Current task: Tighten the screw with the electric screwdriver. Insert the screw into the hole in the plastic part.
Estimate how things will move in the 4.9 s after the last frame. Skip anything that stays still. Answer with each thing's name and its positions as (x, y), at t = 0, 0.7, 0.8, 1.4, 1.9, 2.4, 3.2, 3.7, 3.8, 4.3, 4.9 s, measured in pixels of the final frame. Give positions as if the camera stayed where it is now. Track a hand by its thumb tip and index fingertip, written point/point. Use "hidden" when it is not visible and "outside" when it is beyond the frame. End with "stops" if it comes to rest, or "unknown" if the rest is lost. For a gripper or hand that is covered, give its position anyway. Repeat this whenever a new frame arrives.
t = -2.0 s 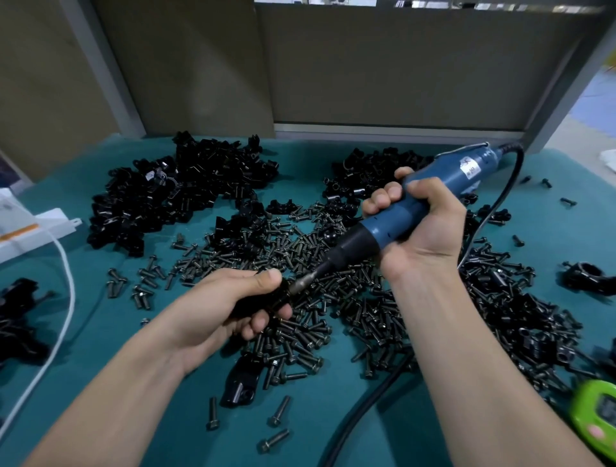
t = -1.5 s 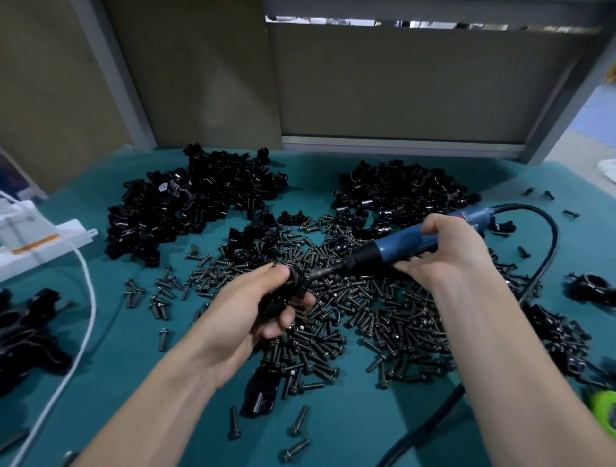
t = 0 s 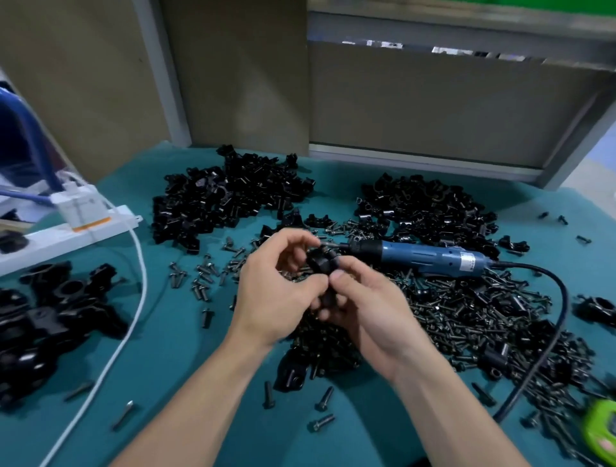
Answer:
assembled black plastic clamp: (324, 270) outside outside hidden hidden hidden hidden hidden hidden hidden hidden
black plastic clamp body: hidden hidden hidden hidden hidden (307, 261) (310, 264) (313, 267) (315, 269) (322, 283) (329, 280)
black plastic clamp cap: hidden hidden hidden hidden hidden hidden hidden (391, 209) (377, 216) (351, 276) (346, 277)
left hand: (324, 280)/(321, 246) outside outside (186, 250)/(176, 213) (210, 251)/(191, 209) (296, 270)/(317, 236) (305, 263)/(327, 257) (310, 264)/(330, 255) (314, 267)/(333, 259) (345, 288)/(348, 286) (336, 295)/(339, 268)
right hand: (330, 276)/(319, 266) outside outside (219, 238)/(214, 209) (213, 217)/(208, 197) (304, 274)/(315, 255) (393, 223)/(376, 222) (392, 213)/(389, 211) (378, 222)/(373, 213) (356, 263)/(340, 261) (343, 273)/(341, 256)

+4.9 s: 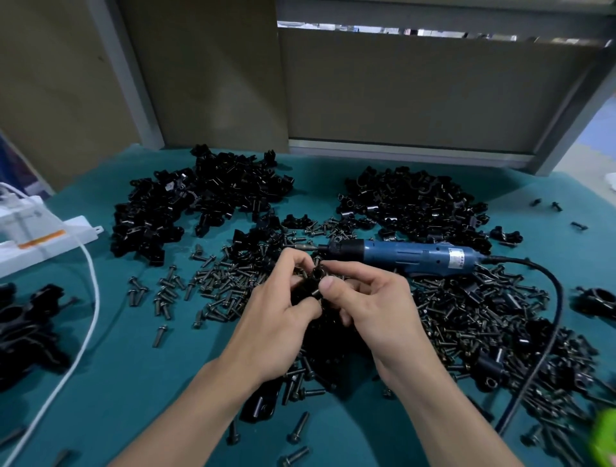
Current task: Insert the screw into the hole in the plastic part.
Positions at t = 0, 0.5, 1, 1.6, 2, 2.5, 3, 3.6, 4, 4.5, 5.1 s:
black plastic clamp body: (307, 287) (308, 286) (313, 278) (315, 276) (316, 278) (310, 276) (283, 266) (254, 252) (245, 250) (239, 248) (254, 253)
black plastic clamp cap: (324, 284) (322, 286) (326, 281) (326, 284) (325, 285) (318, 286) (289, 275) (260, 261) (252, 258) (246, 256) (259, 260)
left hand: (316, 303)/(318, 273) (310, 303)/(324, 272) (321, 291)/(331, 268) (323, 276)/(333, 259) (320, 275)/(332, 264) (313, 271)/(320, 258) (284, 259)/(290, 250) (250, 243)/(254, 237) (244, 239)/(248, 235) (237, 238)/(240, 234) (251, 242)/(253, 234)
right hand: (320, 280)/(319, 261) (315, 283)/(318, 263) (317, 299)/(323, 272) (305, 299)/(321, 274) (302, 307)/(322, 280) (306, 306)/(323, 281) (292, 406)/(294, 384) (329, 301)/(310, 289) (261, 347)/(245, 326) (361, 300)/(340, 286) (276, 319)/(283, 325)

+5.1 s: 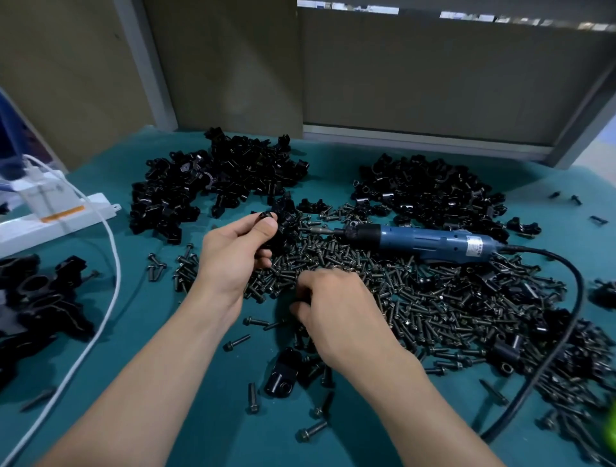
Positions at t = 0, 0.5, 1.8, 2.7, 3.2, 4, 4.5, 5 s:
black plastic clamp body: (272, 233) (296, 246) (318, 261) (320, 263) (325, 270) (305, 262) (300, 247) (284, 246)
black plastic clamp cap: (277, 241) (301, 255) (337, 265) (335, 263) (340, 270) (317, 258) (311, 242) (295, 241)
metal screw: hidden (355, 262) (345, 263) (342, 266) (349, 269) (330, 261) hidden hidden
left hand: (270, 222)/(272, 214) (302, 240)/(308, 231) (339, 272)/(334, 240) (343, 270)/(333, 237) (350, 277)/(348, 247) (327, 263)/(315, 234) (316, 242)/(300, 219) (303, 244)/(287, 220)
right hand: (294, 298)/(301, 304) (351, 265)/(353, 254) (349, 256)/(344, 263) (348, 258)/(344, 271) (355, 251)/(364, 294) (399, 239)/(384, 261) unknown

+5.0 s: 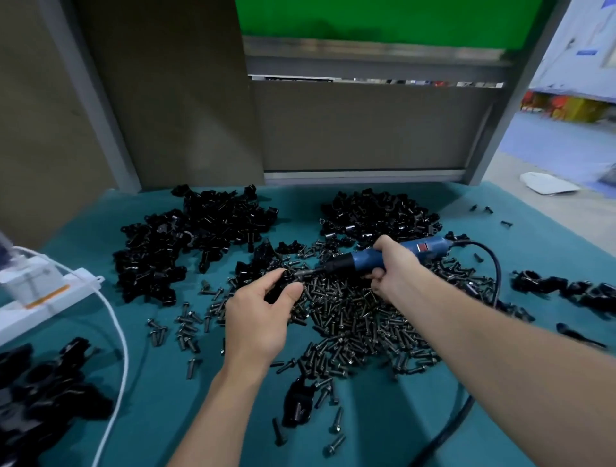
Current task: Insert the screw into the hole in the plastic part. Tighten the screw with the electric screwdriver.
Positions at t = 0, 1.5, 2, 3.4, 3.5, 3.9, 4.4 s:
blue electric screwdriver: (377, 257) (406, 250) (405, 246) (413, 237) (418, 237) (407, 252) (395, 265)
black plastic clamp body: (279, 287) (294, 292) (294, 294) (298, 303) (299, 303) (285, 291) (287, 294)
black plastic clamp cap: (288, 281) (303, 287) (303, 288) (305, 304) (305, 304) (291, 288) (294, 293)
metal screw: hidden (310, 285) (310, 289) (300, 297) (301, 297) hidden hidden
left hand: (296, 283)/(277, 264) (310, 295)/(298, 275) (313, 297)/(298, 274) (315, 314)/(306, 314) (317, 317)/(313, 315) (308, 294)/(304, 283) (306, 301)/(303, 287)
right hand: (373, 250)/(377, 256) (382, 230)/(392, 232) (379, 231)/(390, 233) (371, 224)/(383, 214) (378, 226)/(380, 206) (391, 240)/(389, 238) (406, 266)/(403, 265)

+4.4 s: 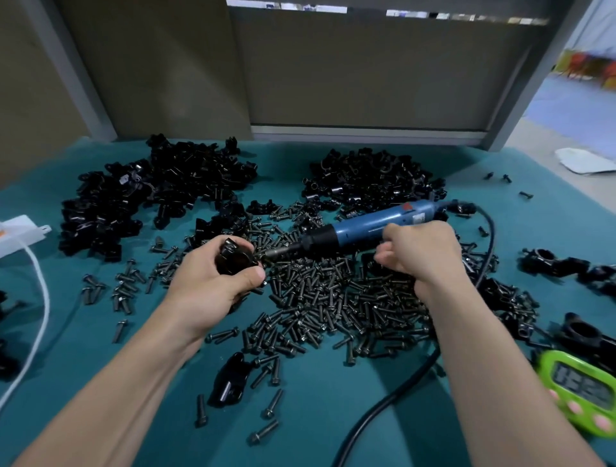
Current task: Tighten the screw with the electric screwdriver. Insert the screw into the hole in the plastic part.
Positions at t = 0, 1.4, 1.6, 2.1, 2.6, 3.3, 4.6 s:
black plastic clamp body: (236, 260) (240, 256) (261, 267) (273, 264) (279, 273) (280, 280) (268, 301)
black plastic clamp cap: (245, 259) (249, 256) (271, 267) (284, 262) (290, 269) (292, 278) (283, 299)
metal screw: hidden (319, 261) (322, 255) (301, 266) (300, 265) (302, 281) (293, 295)
left hand: (261, 269)/(255, 253) (267, 260)/(251, 238) (285, 283)/(274, 259) (296, 285)/(294, 266) (305, 291)/(305, 262) (299, 298)/(303, 278) (288, 287)/(298, 299)
right hand: (387, 237)/(384, 235) (322, 254)/(319, 259) (330, 257)/(320, 252) (310, 261)/(307, 264) (306, 252)/(314, 287) (305, 281)/(307, 290) (297, 294)/(295, 302)

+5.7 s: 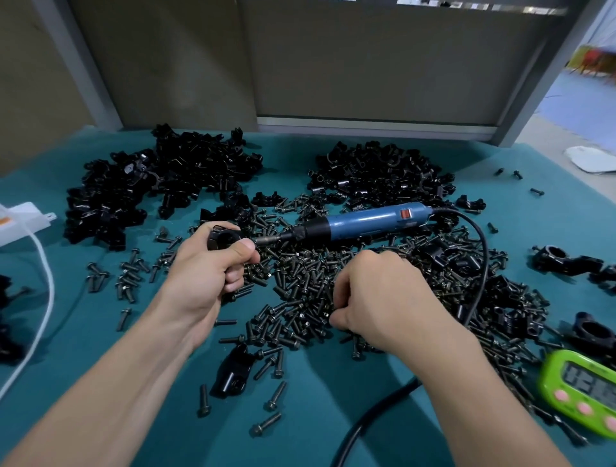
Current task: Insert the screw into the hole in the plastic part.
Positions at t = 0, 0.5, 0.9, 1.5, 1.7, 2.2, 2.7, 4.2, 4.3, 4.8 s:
black plastic clamp body: (224, 241) (236, 245) (232, 246) (259, 268) (260, 270) (261, 267) (261, 268) (277, 273) (279, 271) (280, 277)
black plastic clamp cap: (233, 239) (246, 245) (243, 245) (271, 268) (271, 271) (272, 267) (273, 269) (291, 273) (293, 272) (295, 277)
left hand: (247, 246)/(241, 233) (261, 256)/(253, 242) (259, 257)/(251, 246) (288, 283)/(278, 253) (290, 284)/(281, 256) (289, 282)/(281, 254) (291, 282)/(282, 256) (305, 302)/(303, 267) (304, 298)/(302, 265) (306, 298)/(305, 259)
right hand: (326, 315)/(340, 305) (357, 282)/(356, 283) (383, 265)/(372, 266) (389, 282)/(369, 258) (408, 270)/(385, 243) (340, 303)/(341, 284) (355, 288)/(339, 282) (301, 262)/(304, 273) (305, 250)/(315, 286) (311, 257)/(314, 288)

